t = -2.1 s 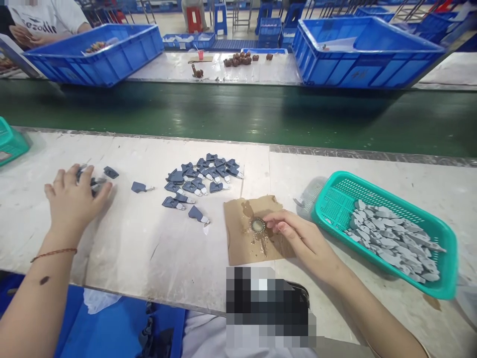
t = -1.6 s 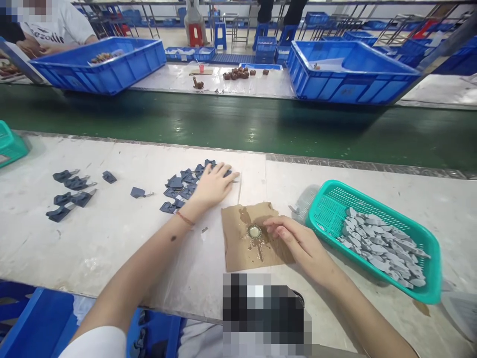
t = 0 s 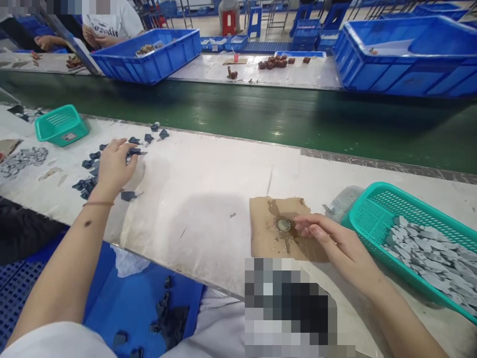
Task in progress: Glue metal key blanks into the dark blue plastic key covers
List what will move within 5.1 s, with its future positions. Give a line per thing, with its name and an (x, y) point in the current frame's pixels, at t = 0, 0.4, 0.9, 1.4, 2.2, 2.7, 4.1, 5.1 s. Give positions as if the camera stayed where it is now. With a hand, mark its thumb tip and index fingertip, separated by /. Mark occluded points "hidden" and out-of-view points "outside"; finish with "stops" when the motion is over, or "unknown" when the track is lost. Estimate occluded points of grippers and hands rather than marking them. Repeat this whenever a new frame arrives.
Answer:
pile of assembled blue and grey keys: (101, 169) (110, 170) stops
handful of dark blue key covers: (170, 320) (170, 320) (170, 320) (175, 335) (170, 328) (139, 335) (205, 212) (205, 212)
left hand: (138, 155)/(135, 147) (140, 267)/(134, 261) (182, 280)/(180, 267) (180, 357)/(187, 307) (181, 344)/(180, 317) (143, 326)/(145, 313) (155, 289)/(146, 281) (169, 226)/(169, 211)
right hand: (310, 225)/(294, 223) (317, 218)/(304, 216) (307, 221)/(302, 218) (311, 221)/(304, 219) (307, 228)/(297, 221) (310, 223)/(300, 219) (311, 226)/(299, 223) (314, 220)/(303, 219)

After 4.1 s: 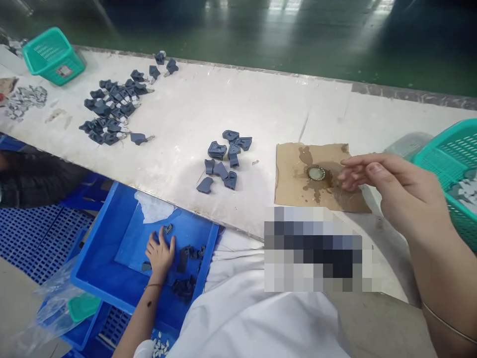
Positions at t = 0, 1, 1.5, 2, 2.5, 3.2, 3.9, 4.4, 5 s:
handful of dark blue key covers: (183, 288) (183, 288) (183, 288) (183, 288) (190, 284) (148, 240) (190, 166) stops
handful of dark blue key covers: (191, 256) (191, 256) (191, 256) (191, 256) (191, 256) (191, 256) (191, 256) (199, 248) (197, 251)
left hand: (172, 232)/(163, 225) (184, 166)/(182, 151) (175, 243)/(170, 237) (177, 270)/(172, 262) (195, 298)/(197, 269) (157, 245)/(155, 229) (157, 200)/(152, 183) (204, 249)/(210, 236) (192, 297)/(205, 263)
right hand: (366, 163)/(341, 166) (370, 158)/(345, 163) (359, 160)/(339, 165) (359, 162)/(338, 166) (360, 163)/(337, 168) (364, 160)/(336, 165) (362, 159)/(340, 166) (356, 158)/(337, 164) (355, 158)/(336, 164)

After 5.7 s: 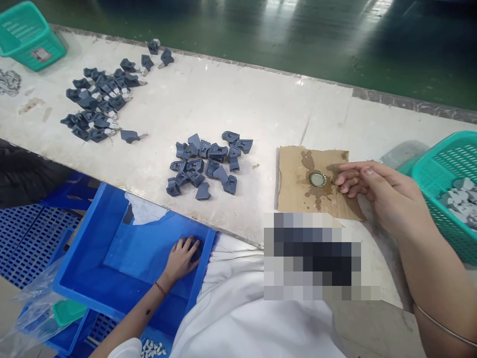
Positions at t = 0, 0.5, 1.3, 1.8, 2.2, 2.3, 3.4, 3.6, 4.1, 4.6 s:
handful of dark blue key covers: (192, 250) (117, 241) (212, 147) (205, 151) stops
dark blue key cover: hidden hidden hidden hidden hidden (252, 157) (299, 181) (290, 182) (303, 188) (307, 189)
grey key blank: hidden hidden hidden hidden outside outside (412, 164) (379, 161) (346, 167) (330, 175)
left hand: (201, 253)/(199, 242) (125, 245)/(106, 227) (239, 159)/(237, 141) (227, 138)/(228, 132) unknown
right hand: (357, 165)/(337, 171) (360, 162)/(338, 170) outside (451, 207)/(425, 206) outside outside (385, 174)/(403, 155) (371, 166)/(367, 155) (344, 172)/(342, 164) (328, 180)/(323, 172)

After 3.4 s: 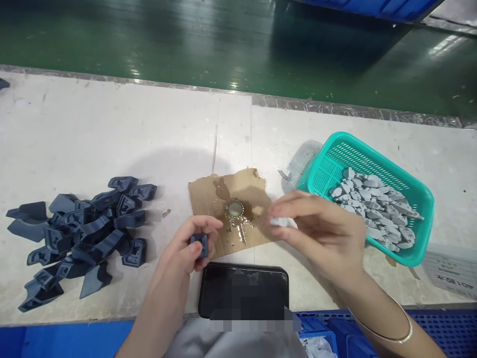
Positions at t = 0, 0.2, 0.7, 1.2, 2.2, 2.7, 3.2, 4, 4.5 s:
dark blue key cover: (199, 245) (197, 240) (207, 249) (216, 244) (214, 241) (216, 242) (216, 247) (216, 250) (189, 228)
grey key blank: (282, 222) (264, 206) (248, 205) (239, 213) (231, 235) (227, 236) (225, 243) (230, 244) (211, 218)
left hand: (201, 231)/(219, 228) (201, 240)/(203, 218) (220, 252)/(206, 244) (217, 247)/(217, 237) (221, 241)/(224, 232) (221, 242)/(226, 232) (219, 246)/(229, 235) (221, 251)/(224, 244) (199, 232)/(200, 220)
right hand: (268, 229)/(270, 217) (260, 212)/(254, 200) (248, 210)/(244, 204) (240, 218)/(232, 212) (231, 235)/(232, 234) (229, 236)/(229, 242) (227, 247)/(229, 252) (236, 248)/(230, 252) (336, 190)/(334, 188)

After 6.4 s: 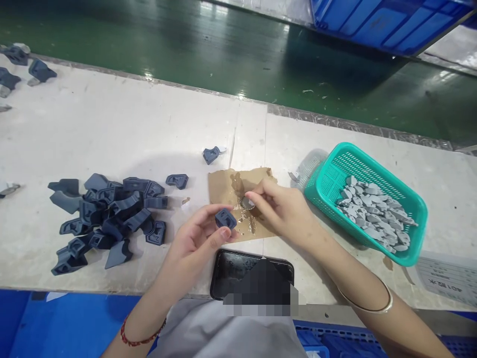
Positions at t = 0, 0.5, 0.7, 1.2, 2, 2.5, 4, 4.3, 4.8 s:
dark blue key cover: (226, 219) (232, 223) (228, 225) (230, 228) (234, 231) (231, 231) (203, 137) (202, 145) (202, 145)
grey key blank: (248, 202) (262, 205) (262, 207) (262, 216) (249, 224) (243, 226) (215, 136) (213, 140) (213, 140)
grey key blank: hidden hidden hidden hidden hidden hidden hidden (343, 189) (352, 185)
left hand: (232, 221)/(233, 210) (234, 225)/(242, 220) (233, 229)/(245, 216) (233, 228)/(227, 229) (237, 233)/(244, 239) (236, 229)/(244, 238) (212, 146)/(201, 124) (181, 186)/(173, 173) (183, 184)/(180, 181)
right hand: (247, 194)/(256, 205) (261, 190)/(265, 206) (263, 192)/(262, 207) (263, 198)/(259, 213) (247, 214)/(253, 227) (246, 215)/(249, 226) (353, 194)/(340, 188) (351, 195)/(339, 192) (360, 180)/(337, 178)

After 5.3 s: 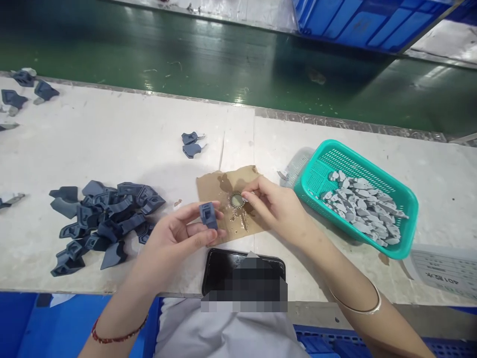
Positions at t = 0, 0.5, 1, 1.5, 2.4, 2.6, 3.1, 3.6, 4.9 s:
dark blue key cover: (209, 216) (214, 221) (219, 225) (222, 222) (225, 227) (225, 228) (226, 231) (225, 230) (165, 149)
grey key blank: (242, 199) (236, 203) (238, 202) (252, 192) (238, 218) (235, 220) (232, 217) (228, 216) (178, 150)
left hand: (220, 225)/(220, 207) (227, 230)/(224, 221) (227, 228)/(227, 217) (227, 225)/(224, 219) (228, 224)/(242, 223) (228, 225)/(241, 224) (229, 221)/(237, 226) (230, 220)/(240, 228) (156, 185)/(151, 181)
right hand: (243, 193)/(246, 200) (234, 196)/(243, 208) (235, 196)/(244, 207) (250, 180)/(254, 194) (236, 209)/(239, 218) (233, 211)/(236, 222) (231, 218)/(222, 212) (220, 232)/(217, 210) (331, 165)/(324, 164)

